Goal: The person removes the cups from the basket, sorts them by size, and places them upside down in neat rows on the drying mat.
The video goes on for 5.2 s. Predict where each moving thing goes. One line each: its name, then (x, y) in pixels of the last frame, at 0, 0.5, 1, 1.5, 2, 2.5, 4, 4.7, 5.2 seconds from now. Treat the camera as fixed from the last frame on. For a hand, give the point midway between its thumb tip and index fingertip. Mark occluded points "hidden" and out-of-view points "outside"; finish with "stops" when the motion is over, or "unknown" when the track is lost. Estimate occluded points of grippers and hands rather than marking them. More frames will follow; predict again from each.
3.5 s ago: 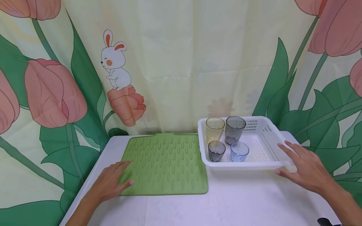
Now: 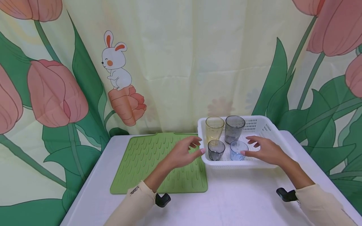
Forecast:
small blue glass cup: (238, 151) (238, 151) (238, 151) (238, 151) (237, 151) (238, 148) (222, 153) (218, 155) (217, 158)
left hand: (206, 147) (214, 145) (220, 144) (222, 145) (222, 146) (221, 145) (221, 148) (221, 154) (220, 155)
right hand: (247, 146) (244, 148) (244, 151) (243, 151) (242, 151) (242, 146) (227, 151) (222, 155) (222, 156)

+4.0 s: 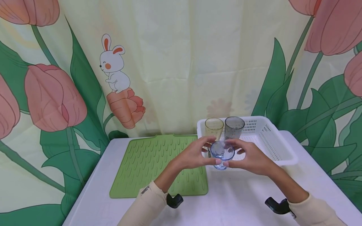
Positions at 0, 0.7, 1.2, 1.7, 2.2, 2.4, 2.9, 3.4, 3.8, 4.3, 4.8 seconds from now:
small blue glass cup: (222, 155) (218, 157) (216, 160) (215, 158) (216, 157) (218, 157) (218, 157) stops
left hand: (221, 150) (220, 156) (219, 157) (216, 154) (218, 153) (218, 153) (218, 153) (217, 155) (216, 155) (214, 156) (213, 157)
right hand: (227, 153) (222, 157) (221, 158) (220, 158) (217, 165) (217, 166) (217, 166) (217, 168) (219, 169) (222, 167) (225, 166)

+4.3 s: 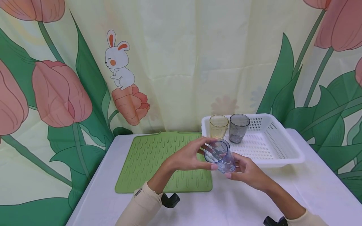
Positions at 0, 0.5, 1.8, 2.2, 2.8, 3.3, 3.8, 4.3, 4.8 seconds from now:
small blue glass cup: (221, 157) (221, 157) (223, 158) (221, 157) (220, 158) (218, 158) (217, 158) (215, 158) (212, 158)
left hand: (219, 154) (218, 154) (217, 158) (215, 158) (215, 160) (213, 160) (212, 160) (210, 160) (208, 160)
right hand: (226, 164) (229, 163) (232, 157) (231, 157) (231, 158) (229, 157) (229, 157) (227, 159) (224, 157)

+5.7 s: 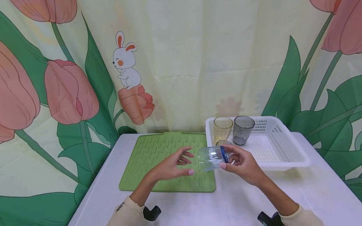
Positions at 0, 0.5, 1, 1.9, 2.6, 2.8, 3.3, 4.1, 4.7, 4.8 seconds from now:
small blue glass cup: (213, 158) (212, 158) (209, 158) (202, 155) (191, 151) (186, 149) (180, 143) (173, 141) (166, 140) (165, 140)
left hand: (196, 159) (185, 161) (173, 162) (151, 169) (135, 174) (134, 176) (131, 179) (128, 182) stops
right hand: (223, 157) (222, 156) (219, 156) (211, 153) (197, 148) (193, 145) (186, 139) (179, 137) (170, 136) (169, 136)

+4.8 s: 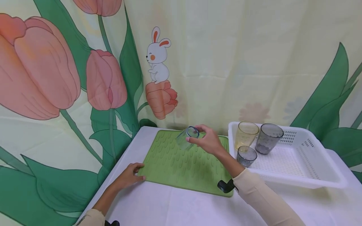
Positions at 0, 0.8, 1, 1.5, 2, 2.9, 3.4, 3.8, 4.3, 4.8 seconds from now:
small blue glass cup: (187, 137) (180, 134) (178, 135) (175, 136) (171, 135) (166, 134) stops
right hand: (192, 134) (183, 132) (180, 131) (177, 132) (173, 132) (169, 131) stops

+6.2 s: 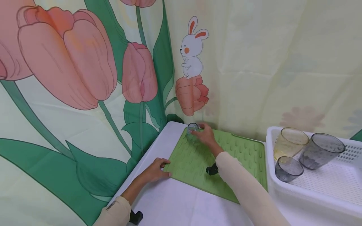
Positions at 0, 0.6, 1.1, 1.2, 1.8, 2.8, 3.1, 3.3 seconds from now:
right hand: (197, 128) (201, 128) (205, 130) (204, 131) (205, 136) (222, 149) (235, 153) (245, 156)

